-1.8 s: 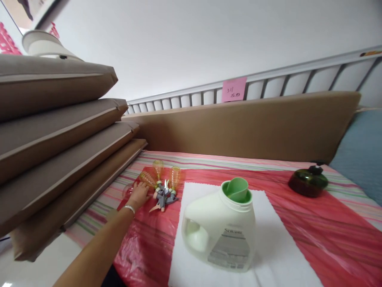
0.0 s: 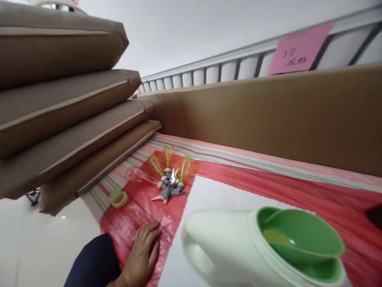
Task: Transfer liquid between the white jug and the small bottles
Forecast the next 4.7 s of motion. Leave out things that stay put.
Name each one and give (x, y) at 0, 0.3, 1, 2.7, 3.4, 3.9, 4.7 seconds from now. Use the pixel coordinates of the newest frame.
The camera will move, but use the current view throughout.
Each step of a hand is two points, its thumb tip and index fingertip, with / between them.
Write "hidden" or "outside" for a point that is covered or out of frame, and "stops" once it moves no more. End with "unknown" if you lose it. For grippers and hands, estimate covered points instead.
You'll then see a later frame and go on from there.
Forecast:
dark green bottle: (376, 217) (376, 217) outside outside outside outside outside

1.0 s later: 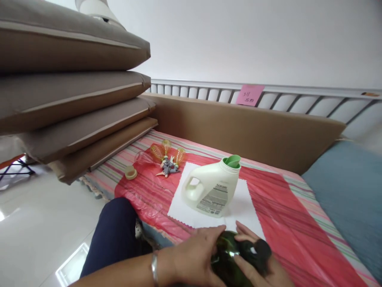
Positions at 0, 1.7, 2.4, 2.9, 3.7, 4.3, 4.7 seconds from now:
dark green bottle: (232, 259) (190, 234) (193, 238) stops
black pump cap with white tube: (259, 254) hidden (190, 211) (189, 210) (186, 213) (184, 215) (173, 202)
right hand: (237, 253)/(235, 235) (234, 260)/(207, 228) (220, 249)/(198, 232) (222, 251)/(199, 232) (218, 247)/(195, 231) (218, 250)/(195, 233) (220, 248)/(198, 232)

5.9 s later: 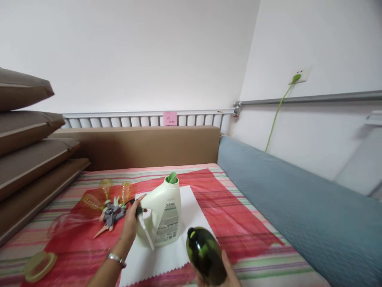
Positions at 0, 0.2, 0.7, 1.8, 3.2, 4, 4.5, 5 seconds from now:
white detergent jug with green spout: (162, 214) (170, 212) (182, 211) (184, 211) (186, 212) (161, 217) (161, 213) (161, 213)
dark green bottle: (217, 225) (224, 216) (235, 186) (229, 175) (206, 176) (195, 224) (177, 263) (162, 263)
black pump cap with white tube: (138, 210) (148, 206) (165, 199) (168, 198) (171, 201) (134, 219) (110, 218) (134, 240)
left hand: (139, 201)/(146, 197) (151, 198)/(155, 193) (168, 196)/(172, 188) (172, 196)/(175, 187) (174, 198)/(178, 188) (134, 211)/(141, 203) (108, 210)/(122, 201) (137, 229)/(152, 222)

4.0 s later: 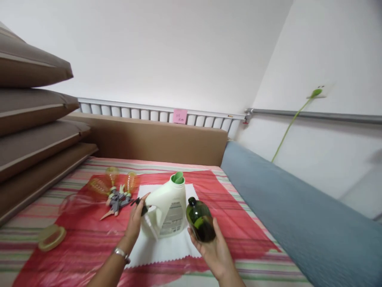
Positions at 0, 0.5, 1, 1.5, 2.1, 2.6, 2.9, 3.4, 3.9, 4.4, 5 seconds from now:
dark green bottle: (201, 221) (181, 254) (168, 251) (164, 265) (128, 262) (112, 254) (101, 259) (89, 253) (106, 243) (110, 243) (110, 225)
black pump cap with white tube: (142, 207) (122, 204) (147, 227) (145, 237) (154, 216) (142, 221) (130, 218) (81, 225) (106, 229) (105, 234) (103, 211)
left hand: (143, 201)/(149, 194) (121, 196)/(133, 189) (150, 217)/(163, 213) (164, 248)/(163, 229) (162, 221)/(160, 216) (148, 225)/(147, 221) (137, 221)/(137, 217) (97, 224)/(102, 217) (111, 234)/(113, 223) (113, 250)/(108, 230) (116, 227)/(108, 212)
right hand: (214, 216)/(200, 216) (193, 244)/(179, 247) (181, 239)/(164, 241) (182, 247)/(153, 258) (168, 236)/(151, 234) (144, 256)/(145, 249) (114, 264)/(121, 243) (86, 256)/(98, 234) unknown

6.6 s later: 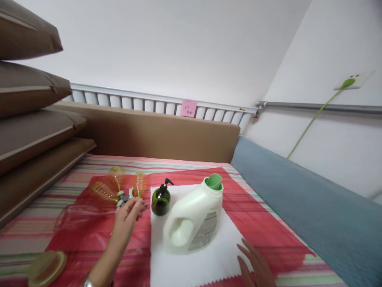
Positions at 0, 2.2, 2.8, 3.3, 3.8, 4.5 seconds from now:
dark green bottle: (161, 202) hidden (150, 209) (147, 214) (131, 242) (127, 273)
black pump cap with white tube: (165, 187) hidden (152, 199) (141, 197) (156, 214) (144, 231)
left hand: (142, 199)/(145, 204) (141, 210)/(141, 202) (150, 220)/(145, 197) (146, 226)/(143, 200) (135, 241)/(136, 219) (131, 256)/(145, 242)

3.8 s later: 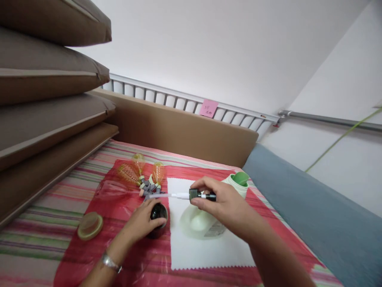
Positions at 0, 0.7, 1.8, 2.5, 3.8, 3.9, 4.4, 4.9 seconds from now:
white detergent jug with green spout: (212, 214) (212, 214) (219, 213) (270, 255) (261, 246) (261, 246) (260, 244) hidden
dark green bottle: (158, 220) (163, 241) (172, 215) (182, 223) (185, 227) stops
black pump cap with white tube: (198, 195) (175, 211) (161, 194) (181, 209) (185, 213) stops
left hand: (163, 219)/(162, 202) (169, 227)/(176, 220) (172, 197)/(173, 192) (192, 214)/(190, 207) (195, 225)/(194, 214) stops
right hand: (193, 200)/(191, 194) (177, 216)/(177, 206) (211, 199)/(204, 203) (277, 235)/(277, 238) (255, 234)/(256, 224) (255, 233)/(254, 225) (253, 231)/(253, 222) unknown

